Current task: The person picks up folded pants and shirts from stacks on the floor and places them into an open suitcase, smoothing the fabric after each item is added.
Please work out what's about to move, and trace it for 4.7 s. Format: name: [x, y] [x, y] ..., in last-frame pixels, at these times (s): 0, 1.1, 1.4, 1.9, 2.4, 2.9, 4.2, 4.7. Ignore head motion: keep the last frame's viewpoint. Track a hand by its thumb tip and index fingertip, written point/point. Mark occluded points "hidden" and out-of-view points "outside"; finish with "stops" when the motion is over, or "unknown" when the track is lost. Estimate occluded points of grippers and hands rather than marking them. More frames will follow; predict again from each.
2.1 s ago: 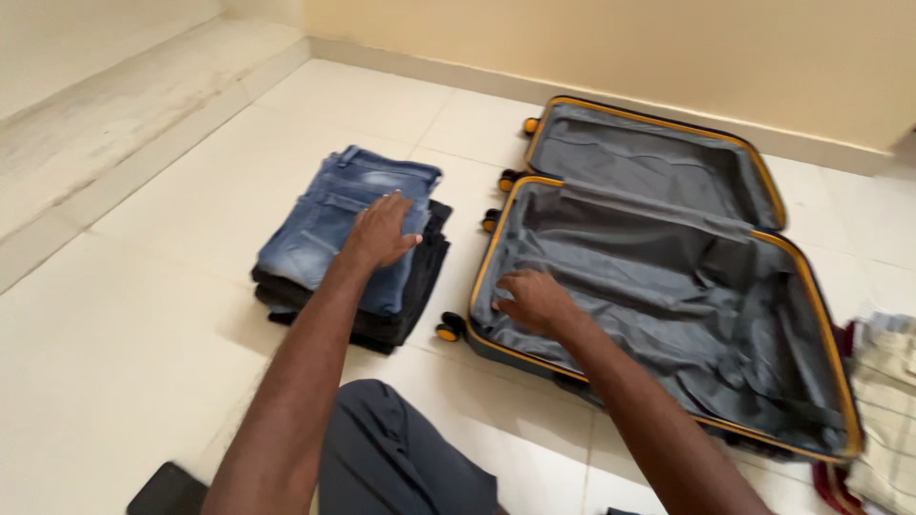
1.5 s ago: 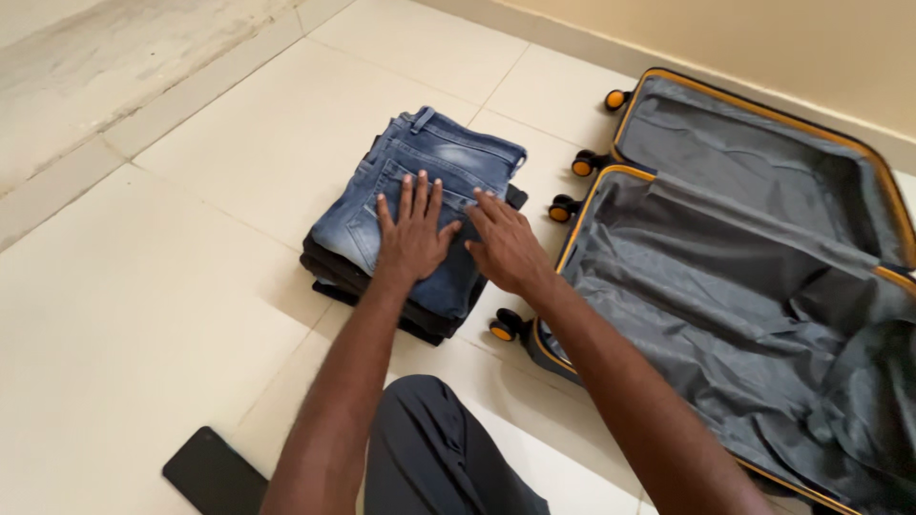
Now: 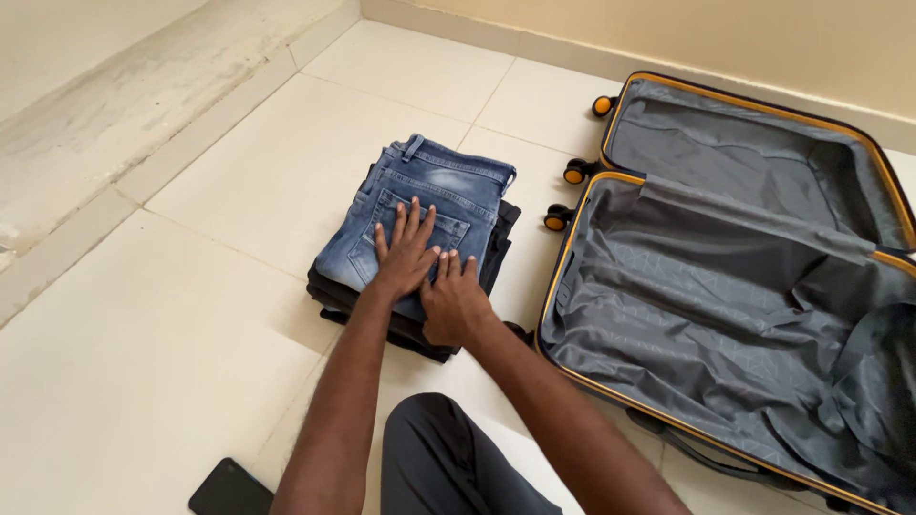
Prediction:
blue denim jeans: [418, 223] [420, 222] [422, 220] [460, 204] [669, 192] [847, 219] [666, 349] [672, 358]
left hand: [437, 250]/[432, 208] [374, 264]/[376, 269] [403, 257]/[390, 252] [496, 200]/[470, 193] [616, 216]/[561, 197] [636, 261]/[684, 256] [601, 347]/[586, 319] [585, 298]/[576, 311]
right hand: [432, 325]/[430, 270] [431, 307]/[428, 269] [420, 322]/[441, 269] [497, 243]/[508, 207] [740, 198]/[748, 169] outside [729, 393]/[748, 374] [595, 337]/[628, 324]

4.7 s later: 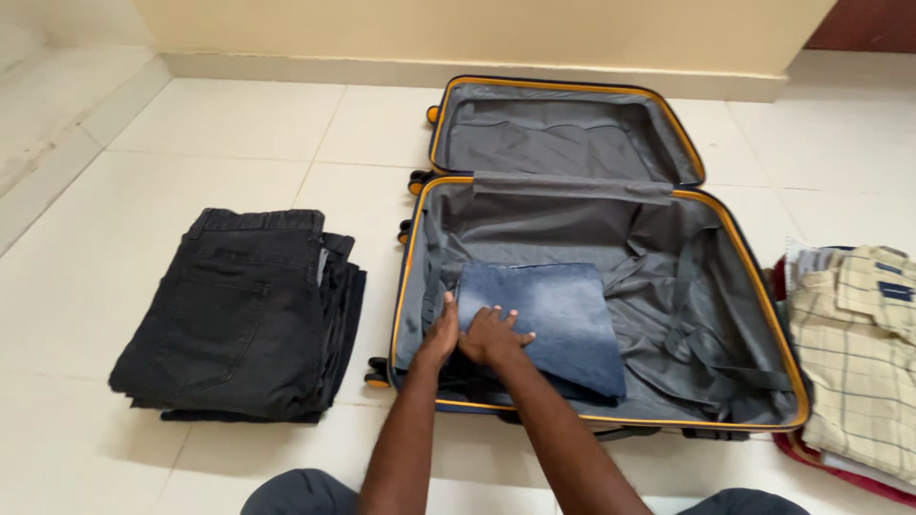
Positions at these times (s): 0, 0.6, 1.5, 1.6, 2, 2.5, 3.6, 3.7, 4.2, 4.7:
blue denim jeans: [534, 326] [536, 322] [542, 325] [539, 320] [598, 312] [610, 330] [557, 299] [570, 313] [591, 311] [583, 311]
left hand: [447, 295]/[450, 308] [448, 292]/[452, 304] [466, 306]/[463, 312] [471, 317]/[460, 313] [477, 327]/[462, 302] [474, 333]/[456, 321] [432, 236]/[421, 201] [449, 250]/[451, 222] [537, 372]/[536, 317] [521, 360]/[541, 318]
right hand: [458, 331]/[488, 307] [459, 323]/[484, 320] [500, 304]/[501, 297] [528, 294]/[523, 288] [716, 261]/[707, 245] [783, 325]/[790, 310] [676, 344]/[696, 342] [672, 350]/[698, 346] [734, 337]/[749, 331] [758, 366]/[721, 339]

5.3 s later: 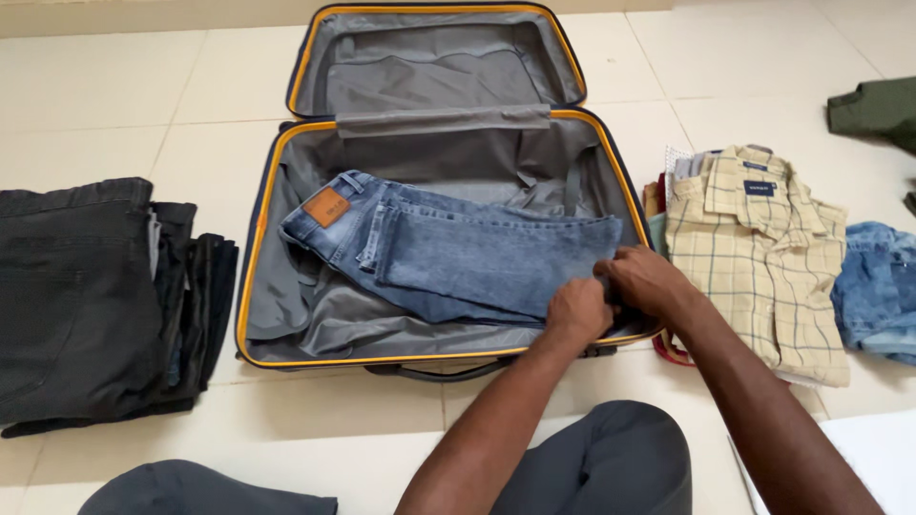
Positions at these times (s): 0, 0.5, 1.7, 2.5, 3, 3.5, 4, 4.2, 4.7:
blue denim jeans: [458, 257] [457, 253] [445, 254] [437, 250] [429, 250] stops
left hand: [623, 314]/[600, 304] [582, 303]/[574, 293] [583, 291]/[583, 287] [555, 267]/[552, 267] [564, 274]/[545, 264] [552, 274]/[543, 255] [552, 283]/[540, 269] [552, 291]/[541, 281] [534, 312]/[515, 291]
right hand: [615, 282]/[602, 271] [608, 263]/[596, 259] [587, 266]/[572, 260] [572, 260]/[556, 253] [561, 256]/[551, 236] [560, 260]/[539, 241] [553, 260]/[537, 249] [553, 263]/[547, 258] [536, 310]/[531, 278]

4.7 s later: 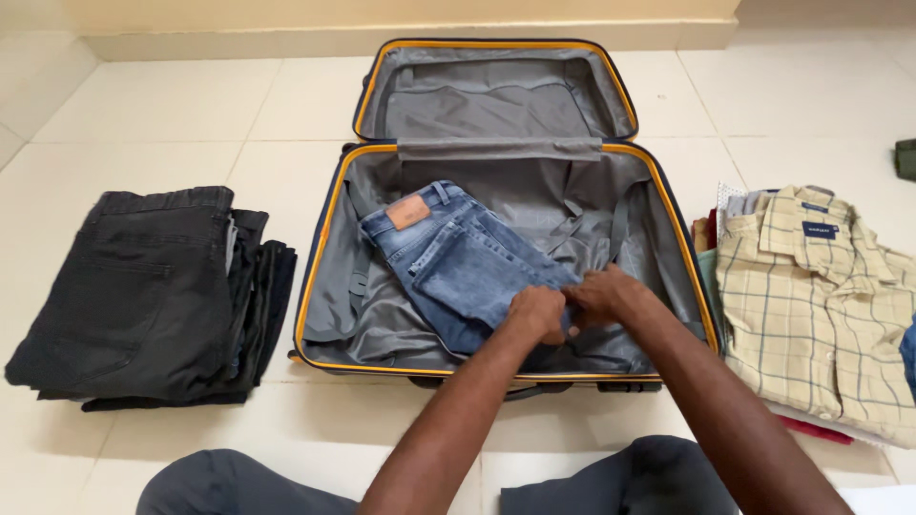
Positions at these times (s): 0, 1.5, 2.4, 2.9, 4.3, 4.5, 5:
blue denim jeans: [469, 272] [439, 348] [440, 334] [459, 321] [453, 297] [454, 297] [449, 284]
left hand: [572, 336]/[554, 313] [460, 423]/[464, 391] [440, 414]/[446, 370] [452, 413]/[445, 350] [444, 348]/[438, 332] [447, 350]/[448, 326] [438, 346]/[438, 311]
right hand: [574, 334]/[571, 301] [500, 448]/[487, 383] [480, 445]/[468, 359] [481, 401]/[473, 365] [471, 372]/[455, 301] [474, 360]/[453, 304] [476, 336]/[453, 292]

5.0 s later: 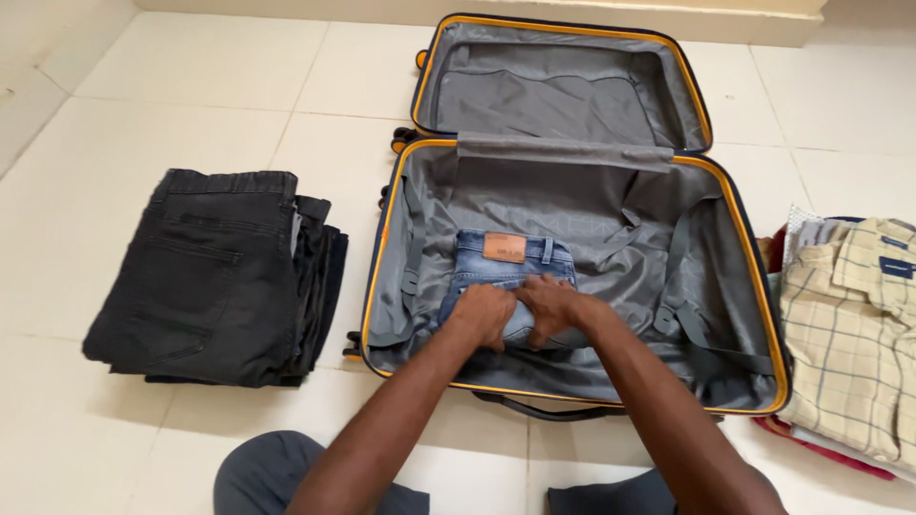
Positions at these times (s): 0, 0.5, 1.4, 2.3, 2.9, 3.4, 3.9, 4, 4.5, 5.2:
blue denim jeans: [512, 289] [522, 274] [510, 264] [513, 263] [515, 263] [514, 263] [513, 264] [514, 263] [519, 275] [512, 307]
left hand: [497, 350]/[498, 315] [502, 307]/[508, 276] [497, 297]/[506, 240] [499, 294]/[505, 244] [499, 293]/[505, 242] [500, 293]/[505, 243] [500, 295]/[505, 242] [501, 295]/[509, 237] [517, 324]/[508, 264] [503, 342]/[483, 324]
right hand: [538, 346]/[515, 297] [532, 330]/[530, 264] [528, 312]/[519, 235] [529, 302]/[517, 237] [530, 299]/[517, 236] [530, 299]/[517, 236] [529, 302]/[517, 235] [529, 301]/[517, 234] [525, 323]/[532, 259] [525, 366]/[529, 319]

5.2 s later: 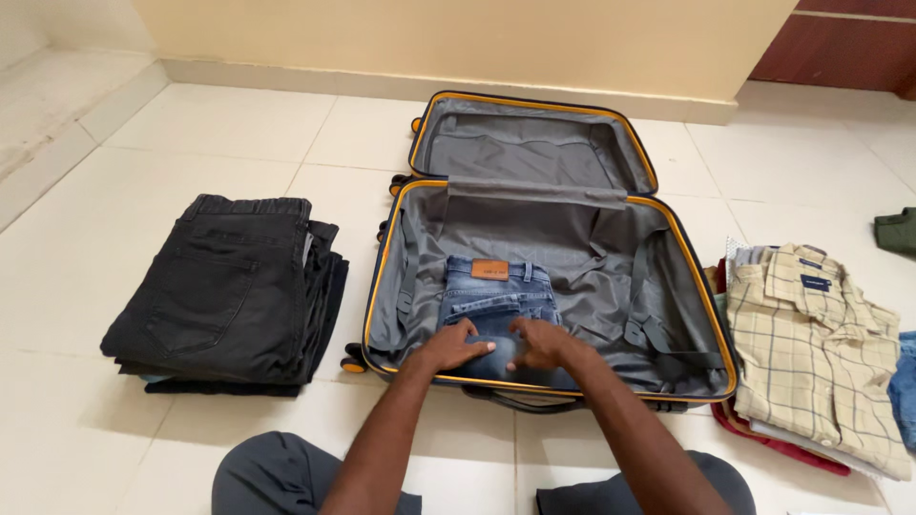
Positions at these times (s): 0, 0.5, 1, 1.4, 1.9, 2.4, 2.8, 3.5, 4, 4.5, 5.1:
blue denim jeans: [497, 318] [502, 322] [509, 329] [505, 335] [537, 319] [572, 266] [587, 237] [539, 321] [551, 305] [521, 293] [511, 292]
left hand: [490, 347]/[471, 336] [487, 357]/[471, 335] [496, 328]/[490, 325] [497, 341]/[492, 357] [464, 326]/[447, 324] [475, 289]/[490, 293] [468, 244]/[461, 239] [466, 323]/[453, 325] [485, 336]/[476, 350] [483, 269]/[498, 286] [463, 284]/[454, 260]
right hand: [510, 367]/[512, 329] [524, 378]/[518, 341] [528, 375]/[517, 332] [542, 420]/[516, 376] [585, 344]/[564, 300] [648, 199]/[633, 180] [712, 161]/[715, 147] [691, 348]/[681, 347] [716, 290]/[702, 285] [575, 226]/[559, 222] [542, 295]/[553, 275]

